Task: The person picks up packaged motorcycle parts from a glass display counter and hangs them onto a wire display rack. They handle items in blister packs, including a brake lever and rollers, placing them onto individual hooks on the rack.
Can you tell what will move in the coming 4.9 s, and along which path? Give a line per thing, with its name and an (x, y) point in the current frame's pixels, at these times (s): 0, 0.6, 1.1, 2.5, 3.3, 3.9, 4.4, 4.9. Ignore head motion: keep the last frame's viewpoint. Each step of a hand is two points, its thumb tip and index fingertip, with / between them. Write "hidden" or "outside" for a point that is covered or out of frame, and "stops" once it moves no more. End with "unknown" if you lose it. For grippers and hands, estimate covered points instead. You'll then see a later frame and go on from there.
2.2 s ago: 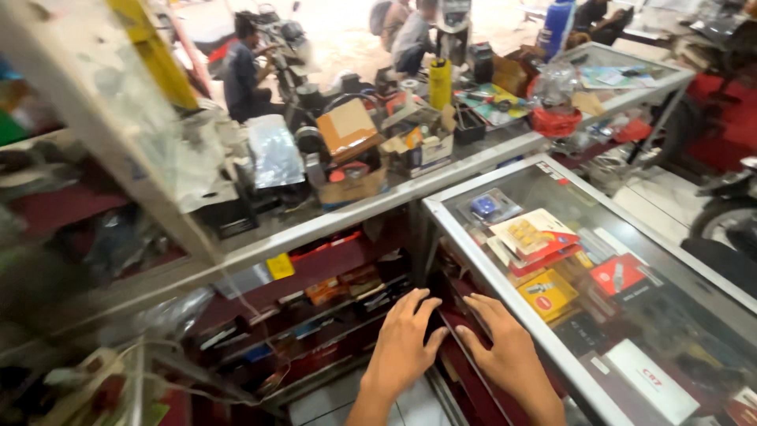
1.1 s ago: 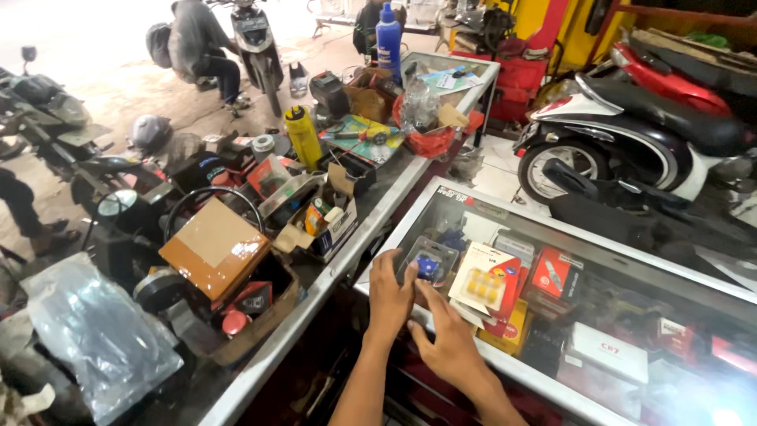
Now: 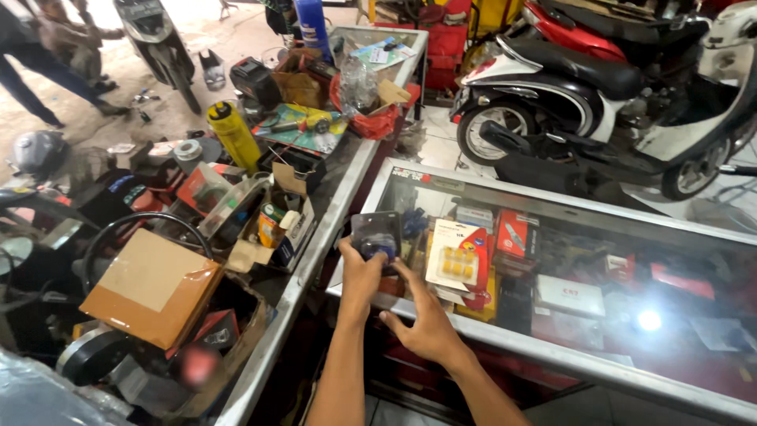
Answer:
blister pack with blue metal part: (377, 240) (469, 239) (501, 299) outside outside hidden hidden hidden
left hand: (384, 251)/(362, 238) (460, 207)/(460, 222) (508, 267)/(501, 282) outside outside unknown
right hand: (382, 317)/(395, 261) (476, 288)/(504, 253) (515, 293)/(523, 279) outside outside unknown

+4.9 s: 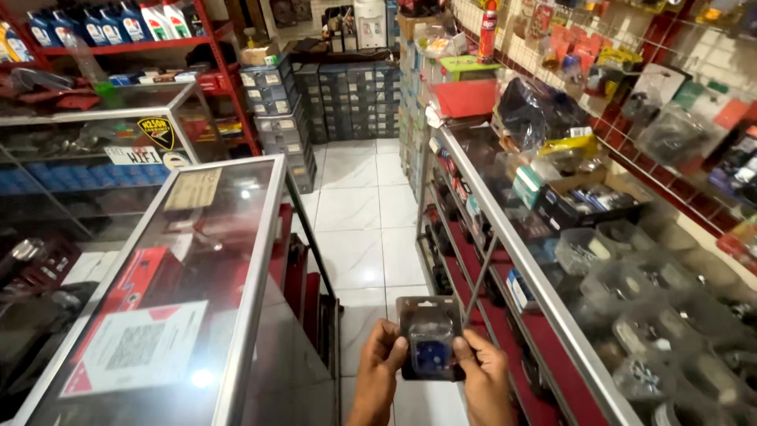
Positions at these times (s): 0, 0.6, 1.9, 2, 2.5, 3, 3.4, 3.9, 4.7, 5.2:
blister pack with blue metal part: (431, 338) (432, 251) (399, 136) (399, 127) (416, 83) (428, 67) (429, 53) (439, 26) outside outside
left hand: (405, 339)/(405, 343) (415, 240)/(415, 232) (399, 126)/(398, 130) (399, 116)/(399, 119) (417, 73)/(418, 76) (429, 57)/(430, 58) (431, 42)/(430, 45) (440, 13)/(441, 15) outside outside
right hand: (455, 337)/(443, 342) (453, 256)/(450, 253) (403, 127)/(403, 129) (404, 120)/(405, 121) (423, 77)/(428, 74) (435, 62)/(435, 64) (436, 48)/(437, 49) (449, 24)/(452, 23) outside outside

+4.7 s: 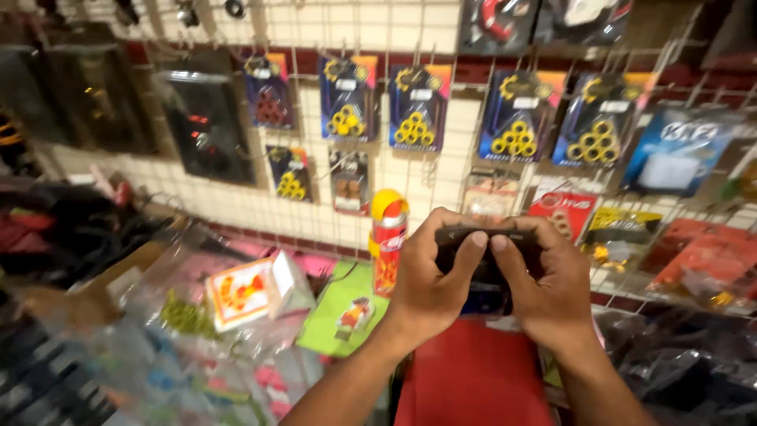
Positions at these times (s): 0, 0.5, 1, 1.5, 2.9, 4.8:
blister pack with blue metal part: (485, 269) (522, 95) outside outside outside outside
left hand: (483, 235)/(476, 233) (515, 30)/(510, 28) unknown
right hand: (499, 240)/(499, 231) (549, 37)/(549, 38) outside outside (523, 25)/outside (513, 27)/outside

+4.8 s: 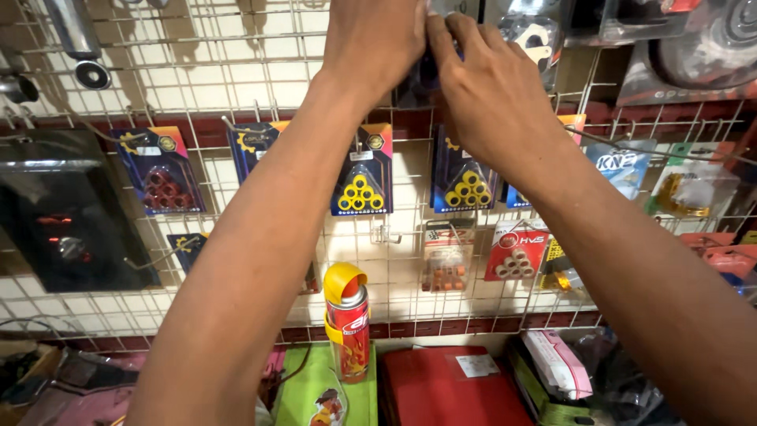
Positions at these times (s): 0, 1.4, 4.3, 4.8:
blister pack with blue metal part: (423, 65) (442, 48) (407, 65) (414, 56)
left hand: (425, 0)/(417, 2) (439, 78)/(453, 23) unknown
right hand: (448, 94)/(438, 11) (527, 73)/(512, 46) (438, 92)/(428, 30) (438, 97)/(428, 15)

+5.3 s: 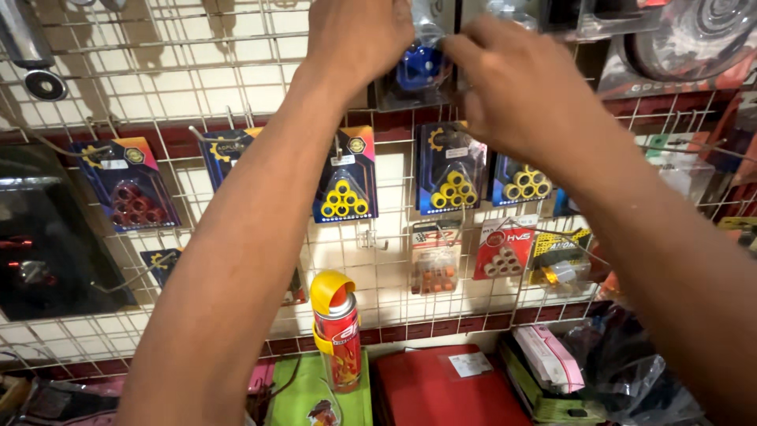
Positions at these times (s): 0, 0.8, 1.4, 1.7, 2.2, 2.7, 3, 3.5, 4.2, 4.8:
blister pack with blue metal part: (420, 57) (413, 65) (415, 80) (415, 80) (415, 80) (415, 80) (415, 80) (415, 80) hidden hidden
right hand: (465, 97)/(451, 42) (447, 99)/(431, 45) (400, 188)/(377, 173) (375, 202)/(342, 183) (376, 220)/(329, 186) (371, 214)/(333, 184) (357, 222)/(329, 186) (362, 222)/(359, 186) (289, 326)/(274, 285) outside

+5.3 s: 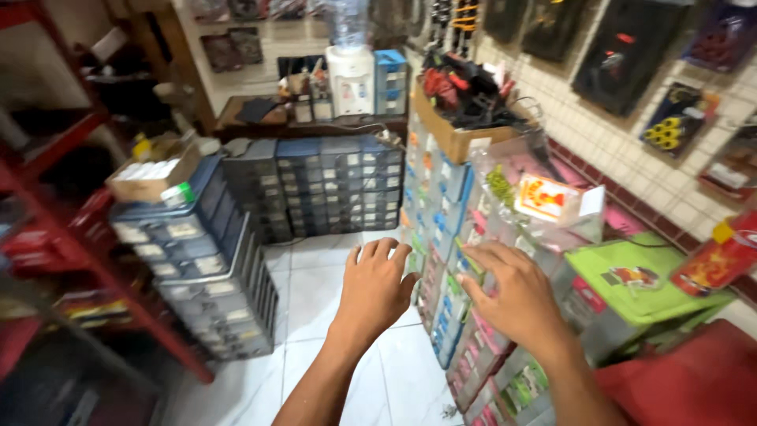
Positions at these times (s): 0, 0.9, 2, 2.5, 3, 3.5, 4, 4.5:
left hand: (413, 277)/(408, 248) outside unknown
right hand: (464, 278)/(467, 249) outside/(362, 402) unknown

